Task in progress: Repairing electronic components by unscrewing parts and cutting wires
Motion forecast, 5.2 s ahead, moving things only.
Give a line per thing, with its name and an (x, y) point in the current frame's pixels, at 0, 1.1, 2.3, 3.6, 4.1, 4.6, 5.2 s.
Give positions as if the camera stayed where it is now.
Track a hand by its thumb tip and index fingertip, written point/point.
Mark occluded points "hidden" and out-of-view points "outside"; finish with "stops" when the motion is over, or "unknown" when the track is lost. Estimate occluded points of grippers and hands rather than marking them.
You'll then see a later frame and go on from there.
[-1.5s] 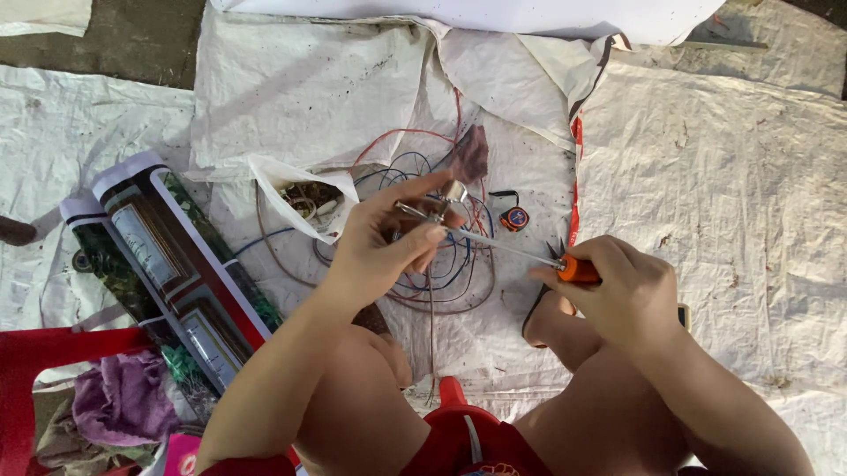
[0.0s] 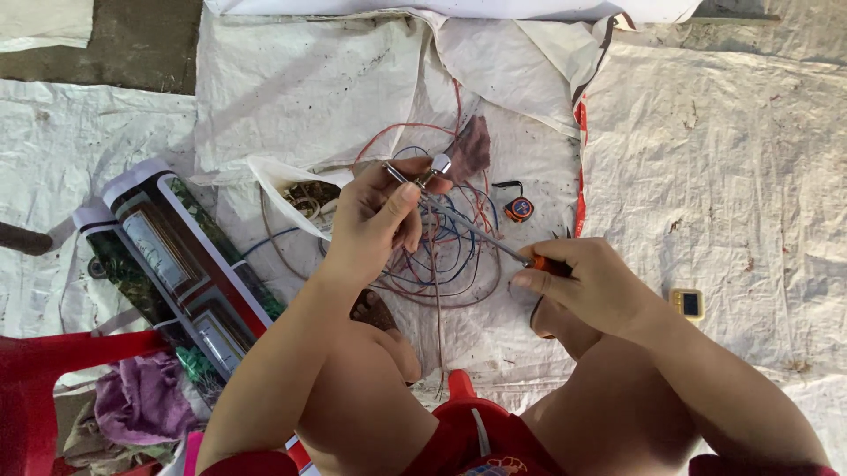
orange and blue handled screwdriver: (532, 260) (517, 244) (519, 253) (523, 251) (540, 230) (516, 257) (513, 252)
chrome metal fitting: (421, 177) (408, 191) (403, 195) (419, 193) (437, 195) (394, 197) (399, 206)
left hand: (411, 181)/(430, 161) (384, 159)/(407, 177) (369, 165)/(394, 178) (399, 152)/(416, 180) (433, 175)/(448, 215) (394, 158)/(399, 206) (405, 167)/(401, 217)
right hand: (519, 274)/(521, 254) (502, 259)/(518, 232) (515, 270)/(529, 237) (515, 259)/(523, 227) (526, 247)/(536, 210) (516, 279)/(516, 249) (519, 272)/(522, 240)

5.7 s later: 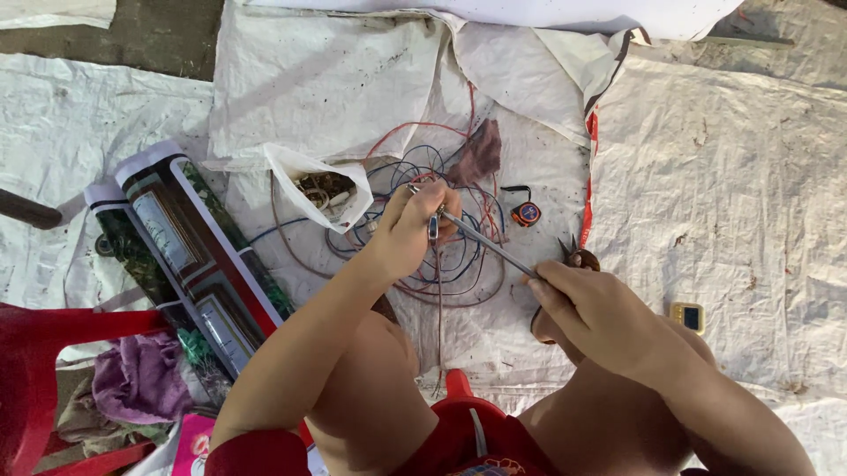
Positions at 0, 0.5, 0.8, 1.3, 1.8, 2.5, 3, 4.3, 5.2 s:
orange and blue handled screwdriver: (532, 274) (533, 272) (536, 271) (536, 277) (535, 293) (550, 293) (520, 238) (564, 211) (537, 281)
chrome metal fitting: (431, 214) (432, 214) (435, 212) (432, 224) (433, 242) (428, 226) (491, 231) (502, 213) (429, 250)
left hand: (437, 175)/(436, 226) (431, 173)/(445, 234) (437, 229)/(448, 234) (469, 249)/(439, 247) (460, 269)/(437, 260) (435, 235)/(441, 244) (501, 192)/(501, 219) (502, 227)/(503, 181) (426, 262)/(435, 233)
right hand: (544, 288)/(526, 269) (543, 286)/(535, 290) (541, 282)/(535, 270) (540, 289)/(534, 280) (537, 297)/(547, 327) (552, 288)/(545, 321) (482, 259)/(515, 235) (518, 239)/(528, 205) (565, 312)/(528, 266)

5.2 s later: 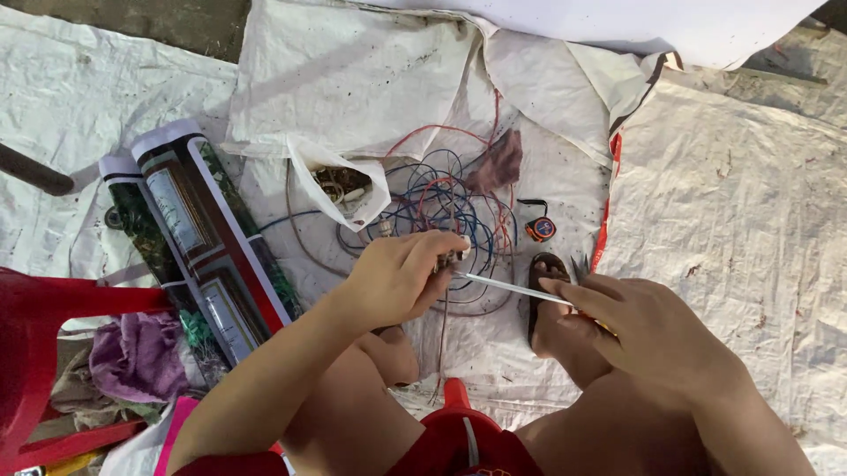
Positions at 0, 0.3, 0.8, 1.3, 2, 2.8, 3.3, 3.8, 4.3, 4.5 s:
orange and blue handled screwdriver: (556, 299) (559, 296) (562, 297) (557, 298) (554, 303) (546, 315) (546, 321) (541, 316) (540, 286) (544, 260)
chrome metal fitting: (450, 259) (455, 264) (459, 271) (456, 276) (449, 282) (444, 268) (441, 265) (436, 231) (436, 225) (437, 224)
left hand: (444, 271)/(458, 243) (449, 277)/(460, 251) (457, 282)/(476, 251) (449, 282)/(458, 259) (467, 291)/(452, 275) (447, 268)/(448, 259) (450, 251)/(446, 258) (440, 230)/(439, 237) (441, 219)/(439, 217) (443, 223)/(438, 223)
right hand: (582, 333)/(548, 283) (589, 334)/(552, 282) (589, 331)/(562, 279) (575, 325)/(546, 287) (573, 327)/(541, 292) (553, 331)/(537, 344) (553, 311)/(514, 324) (551, 295)/(502, 314) (536, 310)/(527, 274) (539, 282)/(549, 247)

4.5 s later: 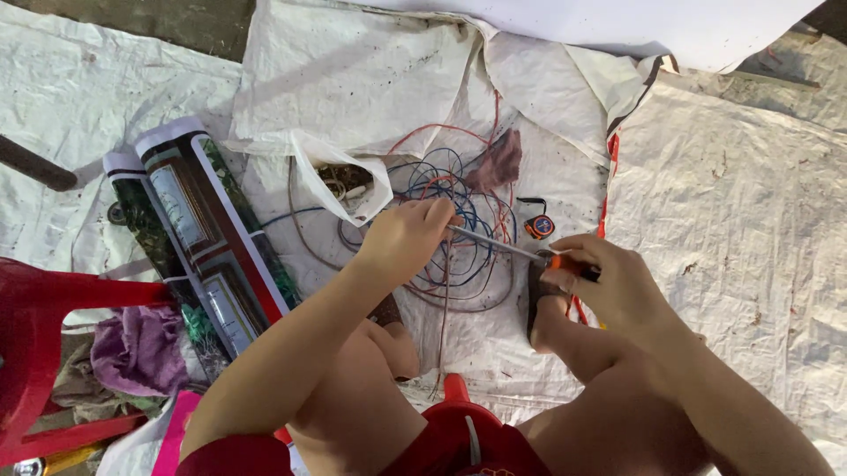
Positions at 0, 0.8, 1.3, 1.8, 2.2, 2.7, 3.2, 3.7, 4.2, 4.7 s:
orange and blue handled screwdriver: (548, 260) (548, 306) (544, 292) (543, 281) (552, 298) (569, 279) (547, 236) (570, 212) (568, 220) (539, 204)
chrome metal fitting: (443, 222) (450, 232) (444, 229) (446, 227) (453, 229) (445, 220) (500, 247) (517, 244) (516, 219) (440, 200)
left hand: (448, 222)/(444, 221) (450, 228)/(443, 239) (450, 234)/(451, 222) (453, 224)/(447, 222) (453, 227)/(442, 246) (461, 219)/(449, 214) (520, 268)/(519, 233) (522, 260)/(525, 220) (521, 223)/(519, 213) (444, 184)/(444, 186)
right hand: (543, 282)/(553, 248) (564, 286)/(540, 294) (541, 328)/(546, 279) (553, 285)/(537, 246) (564, 282)/(525, 272) (584, 265)/(551, 259) (536, 263)/(530, 234) (541, 243)/(543, 221) (534, 241)/(538, 225) (521, 212)/(528, 207)

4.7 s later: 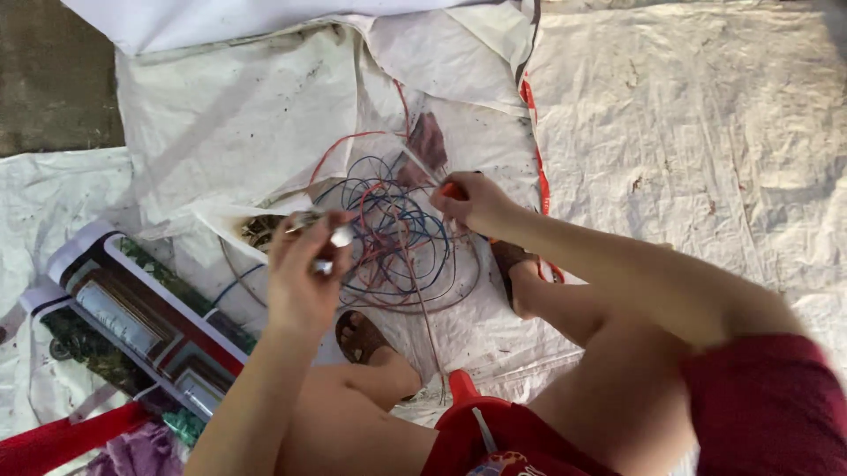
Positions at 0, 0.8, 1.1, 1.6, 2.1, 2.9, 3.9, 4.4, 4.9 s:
orange and blue handled screwdriver: (445, 188) (402, 242) (393, 264) (393, 264) hidden hidden hidden hidden hidden
chrome metal fitting: (324, 238) (309, 215) (299, 213) (352, 214) (352, 206) (472, 226) (492, 234) (492, 240) (489, 242)
left hand: (321, 221)/(322, 223) (287, 193)/(299, 206) (279, 181)/(294, 194) (338, 181)/(359, 197) (339, 174)/(331, 172) (469, 284)/(469, 184) (488, 270)/(471, 186) (494, 273)/(481, 192) (501, 261)/(497, 209)
right hand: (431, 202)/(439, 193) (388, 216)/(398, 212) (370, 164)/(368, 155) (390, 257)/(357, 244) (378, 256)/(385, 231) (502, 228)/(519, 188) (498, 250)/(511, 231) (501, 250)/(510, 229) (500, 250)/(503, 238)

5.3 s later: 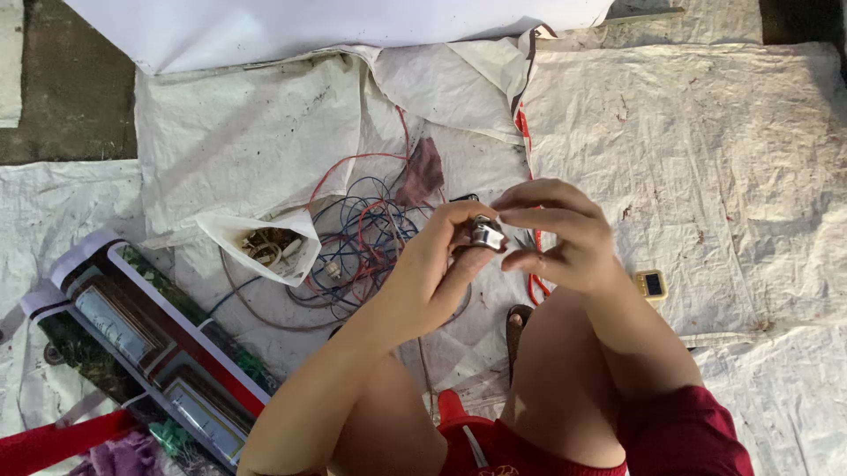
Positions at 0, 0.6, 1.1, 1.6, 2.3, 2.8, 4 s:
chrome metal fitting: (486, 234) (479, 229) (474, 216) (469, 217) (463, 222) (473, 244) (490, 251)
left hand: (486, 250)/(494, 215) (469, 236)/(490, 217) (463, 227)/(485, 198) (460, 220)/(481, 197) (440, 225)/(472, 171) (462, 268)/(486, 199) (496, 292)/(487, 198)
right hand: (500, 265)/(502, 217) (486, 266)/(497, 223) (487, 231)/(487, 211) (481, 244)/(481, 201) (494, 244)/(485, 205) (492, 265)/(487, 239) (492, 267)/(493, 226)

